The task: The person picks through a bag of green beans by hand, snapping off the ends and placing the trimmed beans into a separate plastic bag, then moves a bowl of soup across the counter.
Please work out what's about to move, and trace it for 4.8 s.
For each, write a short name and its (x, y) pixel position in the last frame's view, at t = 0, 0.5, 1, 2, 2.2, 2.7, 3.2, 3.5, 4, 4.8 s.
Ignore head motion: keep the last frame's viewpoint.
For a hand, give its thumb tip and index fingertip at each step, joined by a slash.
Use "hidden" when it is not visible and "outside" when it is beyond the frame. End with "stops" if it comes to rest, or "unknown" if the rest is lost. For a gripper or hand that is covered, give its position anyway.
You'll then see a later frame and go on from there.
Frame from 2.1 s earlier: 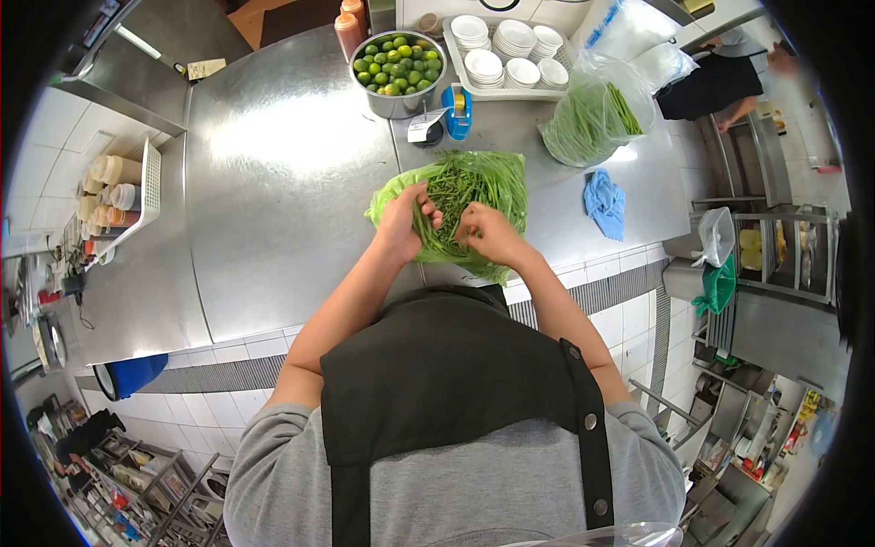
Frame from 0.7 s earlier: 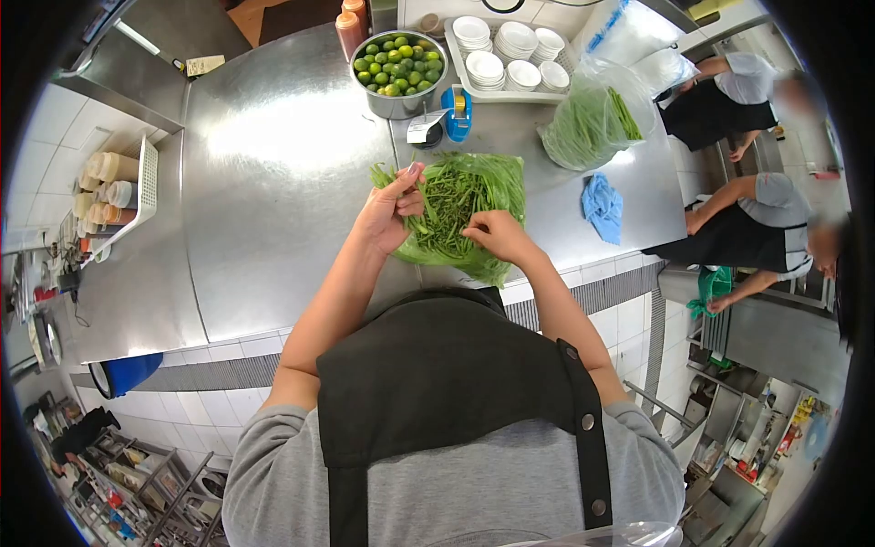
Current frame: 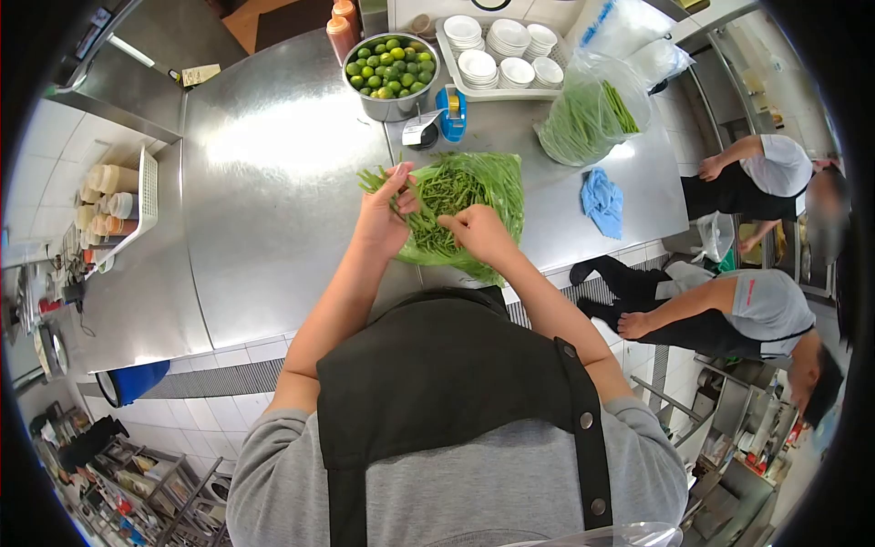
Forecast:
bunch of green beans: (394, 196) (415, 231) (411, 231) (417, 210) (417, 210) (428, 214) (424, 214) (427, 217) (400, 194) (396, 195)
left hand: (401, 168)/(406, 168) (427, 196)/(420, 221) (427, 199)/(421, 224) (447, 202)/(441, 202) (445, 200)/(446, 202) (452, 213)/(452, 217) (448, 216)/(448, 216) (450, 220)/(451, 216) (418, 171)/(420, 173) (398, 170)/(403, 169)
right hand: (447, 231)/(460, 239) (493, 196)/(497, 183) (483, 196)/(492, 191) (457, 215)/(465, 211) (464, 204)/(473, 204) (468, 197)/(471, 202) (458, 197)/(463, 197) (463, 199)/(463, 207) (457, 200)/(460, 212) (453, 206)/(457, 194)

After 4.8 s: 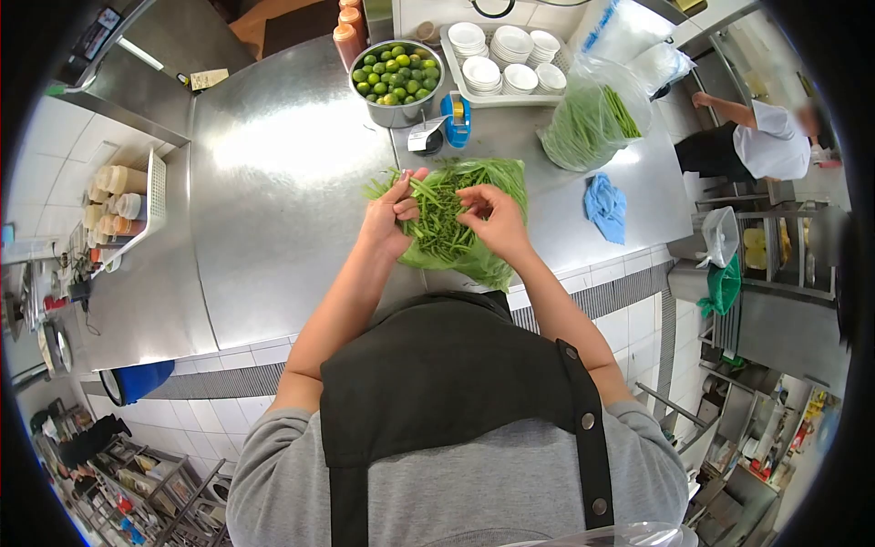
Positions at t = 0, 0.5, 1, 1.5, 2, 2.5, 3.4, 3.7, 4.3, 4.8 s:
bunch of green beans: (401, 200) (393, 195) (421, 213) (407, 201) (414, 208) (379, 194) (410, 216) (418, 213) (413, 216) (395, 203)
left hand: (403, 175)/(407, 174) (401, 173)/(408, 170) (417, 188)/(426, 183) (439, 187)/(439, 181) (445, 211)/(439, 209) (390, 166)/(395, 166) (434, 191)/(429, 205) (456, 210)/(455, 204) (448, 220)/(443, 218) (419, 182)/(417, 183)
right hand: (456, 210)/(460, 199) (444, 238)/(457, 243) (478, 208)/(476, 196) (442, 202)/(448, 179) (448, 186)/(456, 188) (429, 222)/(430, 233) (484, 197)/(492, 203) (461, 196)/(462, 199) (472, 207)/(487, 210) (450, 216)/(453, 229)

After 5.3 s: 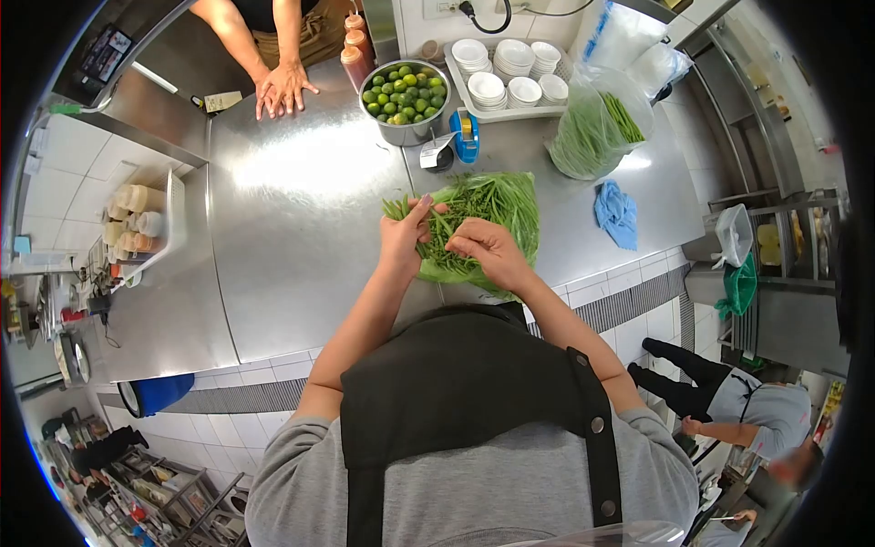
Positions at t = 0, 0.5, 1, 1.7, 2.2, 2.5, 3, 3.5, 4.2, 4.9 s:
bunch of green beans: (413, 219) (416, 234) (425, 236) (429, 220) (395, 211) (415, 212) (415, 219) (437, 224) (414, 205) (411, 220)
left hand: (427, 196)/(428, 202) (412, 200)/(418, 214) (440, 211)/(455, 217) (459, 208)/(457, 205) (416, 190)/(415, 193) (434, 185)/(438, 184) (413, 186)/(417, 197) (476, 220)/(475, 215) (445, 184)/(446, 183) (409, 193)/(416, 193)
right hand: (456, 239)/(455, 248) (516, 220)/(516, 214) (492, 185)/(498, 173) (482, 205)/(477, 209) (454, 223)/(456, 222) (472, 219)/(469, 221) (480, 227)/(482, 220) (487, 207)/(487, 206) (492, 237)/(499, 235) (478, 229)/(478, 224)

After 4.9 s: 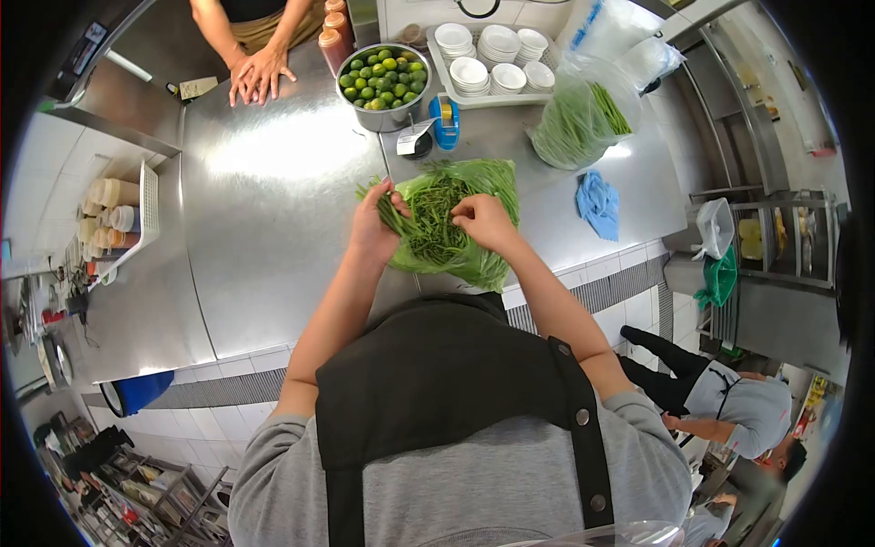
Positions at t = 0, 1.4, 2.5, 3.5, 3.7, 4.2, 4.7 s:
bunch of green beans: (387, 209) (421, 220) (367, 213) (414, 242) (415, 238) (428, 216) (414, 212)
left hand: (386, 181)/(392, 181) (455, 228)/(449, 223) (365, 186)/(372, 180) (438, 223)/(433, 249) (441, 224)/(449, 230) (461, 214)/(460, 205) (451, 203)/(448, 200)
right hand: (456, 218)/(456, 213) (466, 197)/(473, 196) (459, 202)/(465, 211) (471, 209)/(475, 202) (469, 203)/(472, 201) (459, 189)/(462, 189) (466, 185)/(476, 187)

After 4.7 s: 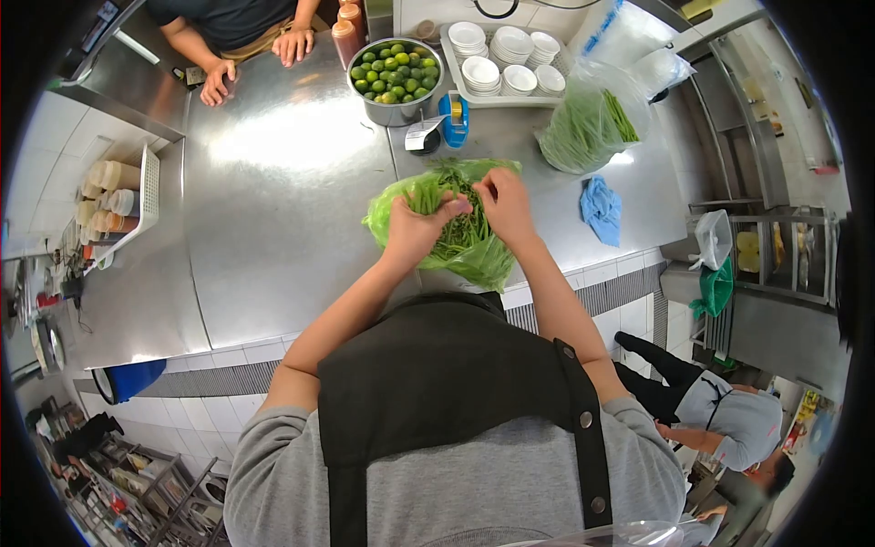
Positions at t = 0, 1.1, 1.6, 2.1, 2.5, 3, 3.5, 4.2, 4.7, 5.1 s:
bunch of green beans: (422, 208) (409, 207) (428, 211) (392, 196) (387, 197) (407, 218) (432, 202) (391, 191) (380, 196) (372, 197)
left hand: (460, 200)/(457, 197) (431, 193)/(435, 189) (455, 206)/(450, 196) (418, 176)/(413, 176) (404, 174)/(400, 175) (422, 184)/(419, 199) (465, 210)/(459, 204) (414, 171)/(413, 174) (402, 172)/(402, 173) (388, 171)/(387, 167)
right hand: (474, 184)/(484, 186) (481, 214)/(485, 210) (467, 197)/(470, 193) (452, 224)/(449, 211) (452, 214)/(448, 223) (464, 225)/(480, 224) (464, 198)/(466, 202) (461, 216)/(441, 219) (454, 202)/(450, 204) (494, 191)/(484, 201)

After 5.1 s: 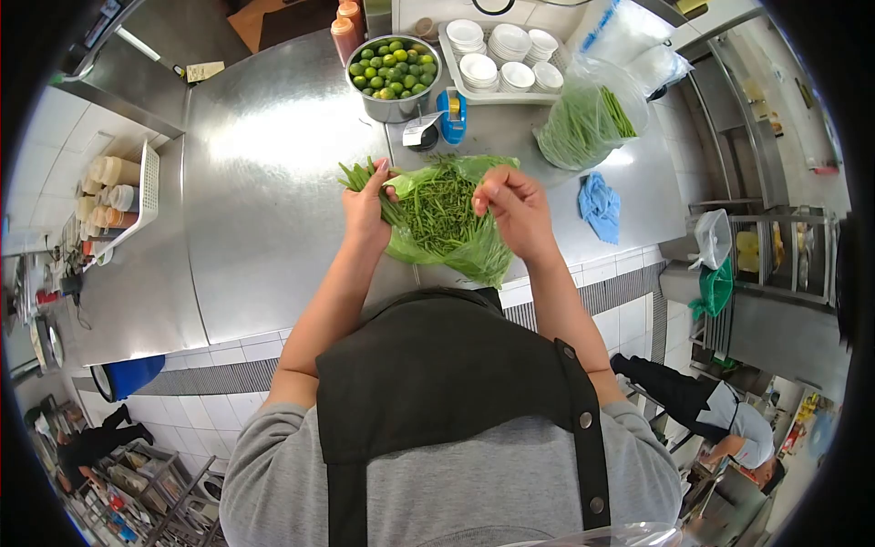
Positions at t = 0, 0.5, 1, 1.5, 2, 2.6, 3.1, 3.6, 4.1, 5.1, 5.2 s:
bunch of green beans: (369, 190) (405, 207) (412, 212) (425, 208) (399, 191) (399, 198) (409, 226) (423, 251) (421, 206) (422, 226) (412, 219)
left hand: (386, 164)/(384, 161) (433, 187)/(432, 187) (451, 205)/(445, 202) (460, 211)/(455, 207) (424, 176)/(422, 176) (415, 169)/(415, 173) (432, 188)/(420, 209) (461, 241)/(438, 252) (453, 193)/(452, 190) (458, 216)/(447, 215) (443, 200)/(433, 199)
right hand: (490, 182)/(481, 193) (474, 207)/(481, 204) (479, 191)/(481, 192) (470, 190)/(471, 190) (454, 209)/(451, 219) (467, 226)/(463, 228) (482, 212)/(483, 202) (479, 216)/(484, 210) (456, 212)/(462, 210) (482, 218)/(493, 229) (484, 210)/(480, 226)

